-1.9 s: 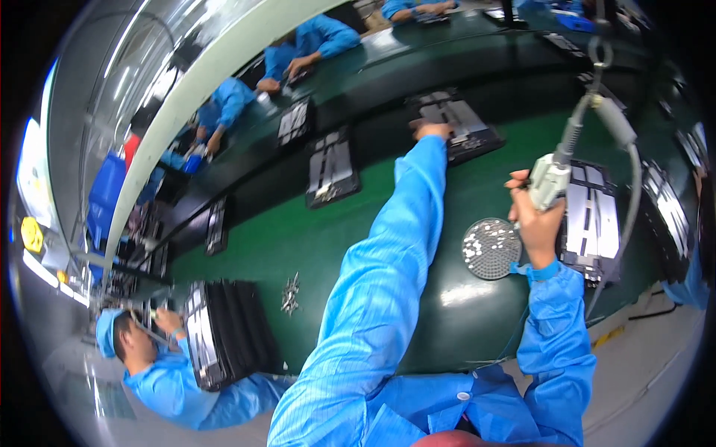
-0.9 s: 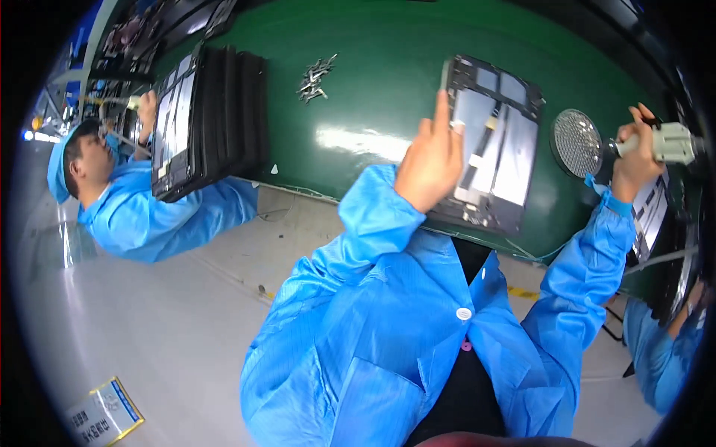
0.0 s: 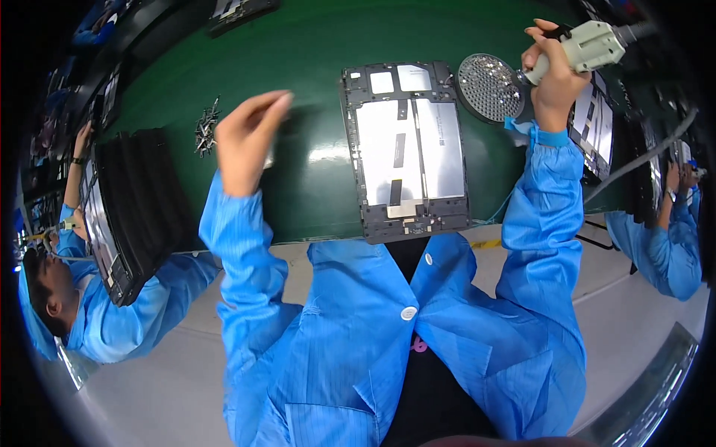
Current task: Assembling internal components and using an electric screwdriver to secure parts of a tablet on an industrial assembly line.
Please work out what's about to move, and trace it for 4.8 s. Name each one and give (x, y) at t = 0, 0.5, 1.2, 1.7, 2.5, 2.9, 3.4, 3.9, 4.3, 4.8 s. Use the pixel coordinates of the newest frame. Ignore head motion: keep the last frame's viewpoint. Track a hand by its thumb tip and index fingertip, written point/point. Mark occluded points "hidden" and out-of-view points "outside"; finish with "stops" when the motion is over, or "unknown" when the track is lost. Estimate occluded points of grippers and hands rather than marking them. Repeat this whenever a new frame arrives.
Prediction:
pale green electric screwdriver: (584, 49) (586, 53) (523, 67) (521, 72) (519, 78) (517, 72) (497, 31) (364, 20) (365, 17) (361, 24)
small thin dark strip part: (256, 110) (348, 62) (343, 73) (347, 73) (347, 71) (345, 71) (357, 73) hidden hidden hidden
left hand: (279, 105)/(276, 96) (335, 69)/(336, 67) (334, 76)/(340, 72) (337, 77)/(345, 71) (335, 77)/(338, 72) (333, 76)/(339, 71) (341, 76)/(347, 73) (348, 77)/(356, 73) stops
right hand: (543, 35)/(534, 22) (545, 36)/(543, 24) (522, 36)/(517, 22) (520, 41)/(511, 30) (518, 43)/(508, 35) (516, 38)/(507, 29) outside (318, 11)/(314, 22) stops

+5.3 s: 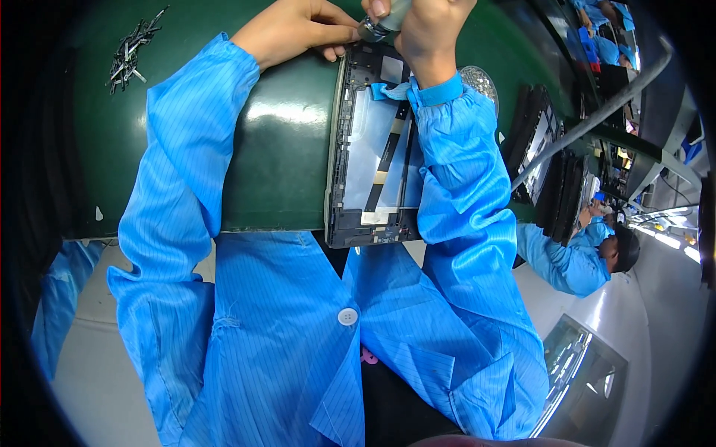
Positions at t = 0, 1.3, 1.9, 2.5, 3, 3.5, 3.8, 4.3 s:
pale green electric screwdriver: (392, 13) (587, 126) (570, 100) (551, 109) (537, 98) (524, 94) (528, 93) (550, 87)
open black tablet with silver panels: (380, 149) outside outside outside stops
left hand: (347, 35)/(350, 36) (351, 19)/outside outside (363, 47)/(371, 33) (365, 48)/(372, 34) (358, 49)/(368, 34) (358, 47)/(369, 33) (367, 35)/(379, 22)
right hand: outside (561, 97)/(570, 81) (543, 80)/(540, 78) (541, 76)/(527, 69) (532, 65)/(515, 60) (528, 64)/(512, 60) (525, 64)/(510, 58) (525, 56)/(522, 44)

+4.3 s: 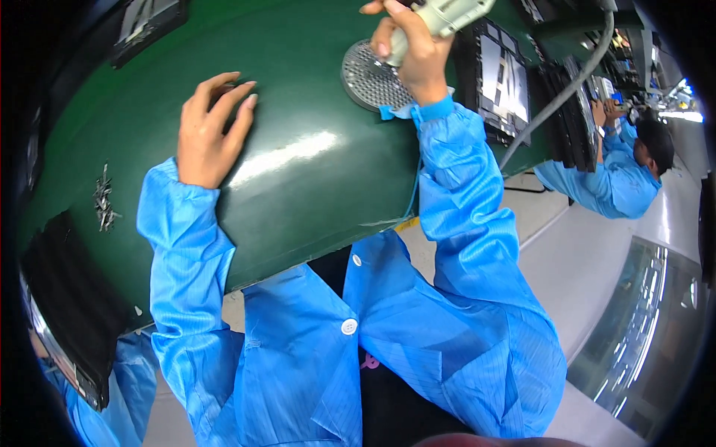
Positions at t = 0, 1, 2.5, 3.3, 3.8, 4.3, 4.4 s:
pale green electric screwdriver: (445, 16) (472, 29) (471, 30) (468, 32) (477, 33) (471, 38) (468, 36)
open black tablet with silver panels: (58, 349) (58, 349) (65, 337) (88, 369) (267, 160) (300, 184) (300, 184)
left hand: (247, 101)/(248, 84) (82, 369)/(81, 392) (75, 372)/(95, 387) (140, 401)/(122, 380) (262, 204)/(213, 184) (257, 203)/(221, 187) (235, 154)/(199, 152)
right hand: (392, 6)/outside (428, 24)/(414, 15) (423, 25)/(413, 16) (423, 29)/(411, 19) (416, 41)/(414, 26) (420, 34)/(407, 22) (417, 33)/(405, 22)

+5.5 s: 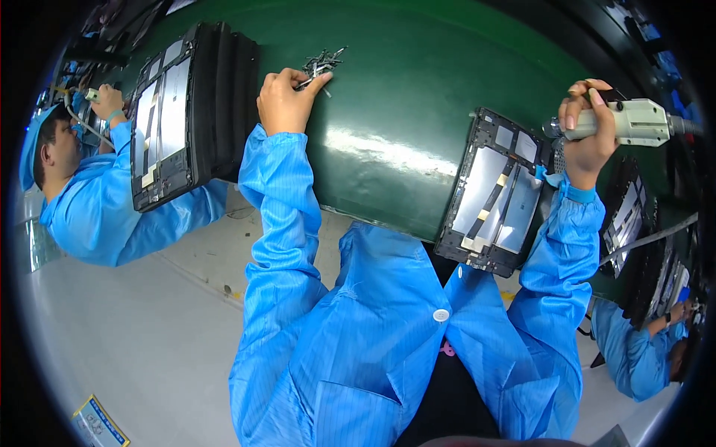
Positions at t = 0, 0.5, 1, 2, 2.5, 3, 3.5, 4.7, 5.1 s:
pale green electric screwdriver: (632, 122) (620, 113) (545, 113) (509, 103) (555, 86) (555, 73) (553, 74) (524, 78) (517, 78)
small thin dark strip part: (305, 83) (395, 89) (487, 110) hidden hidden hidden hidden hidden hidden
left hand: (320, 77)/(300, 78) (384, 70)/(380, 58) (480, 108)/(476, 98) (480, 107)/(480, 109) (482, 106)/(484, 108) (483, 106)/(486, 107) (485, 107)/(486, 108) (475, 105)/(476, 105) (475, 106)/(475, 106)
right hand: (595, 96)/(585, 77) (579, 89)/(569, 74) (553, 71)/(548, 63) (516, 47)/(506, 44) (517, 50)/(505, 55) (519, 51)/(508, 56) (510, 47)/(505, 58) (584, 85)/(495, 61) (580, 71)/(481, 48)

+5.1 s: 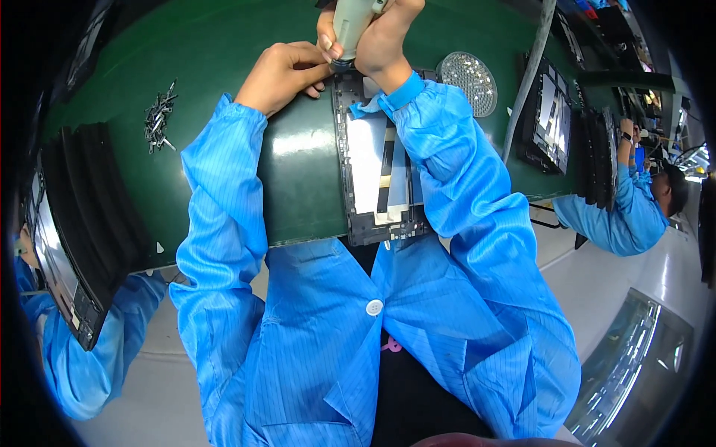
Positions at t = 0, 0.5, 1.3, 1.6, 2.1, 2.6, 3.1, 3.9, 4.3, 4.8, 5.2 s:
pale green electric screwdriver: (352, 17) (345, 11) (334, 12) outside outside outside outside outside outside outside outside
left hand: (329, 69)/(330, 68) (325, 70)/(326, 73) (322, 72)/(321, 74) (315, 70)/(314, 73) (305, 68)/(305, 68) (301, 65)/(301, 67) (300, 71)/(302, 72) (309, 68)/(307, 69) stops
right hand: outside/(301, 6) (290, 5)/(297, 15) (290, 4)/(292, 10) (285, 10)/(289, 7) (282, 9)/(288, 16) outside/(286, 22) outside/(287, 12) outside/(290, 18) outside/(287, 19) outside/(286, 21) (282, 13)/(293, 23)

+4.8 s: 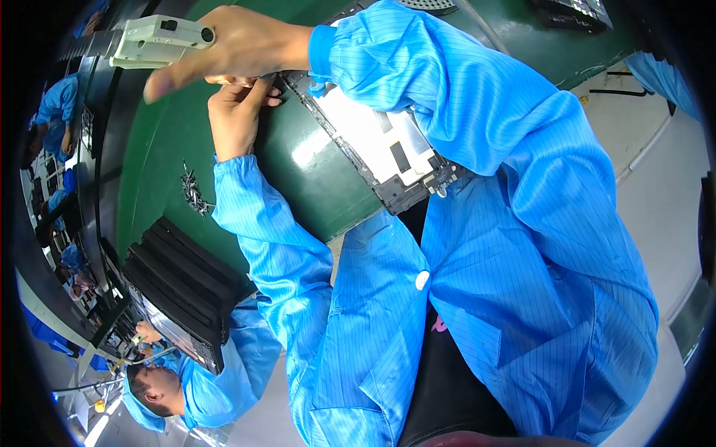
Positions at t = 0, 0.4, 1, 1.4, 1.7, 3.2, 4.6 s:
pale green electric screwdriver: (162, 42) (157, 46) (159, 44) (159, 42) (158, 45) (156, 43) outside
left hand: (266, 78)/(268, 79) (264, 76)/(267, 79) (265, 78)/(269, 79) (265, 78)/(267, 78) (265, 78)/(268, 77) (257, 85)/(261, 83) (273, 91)/(261, 71)
right hand: (159, 97)/(197, 83) (181, 91)/(206, 76) (182, 88)/(207, 75) (180, 86)/(204, 74) (179, 87)/(202, 74) (180, 84)/(202, 73) outside

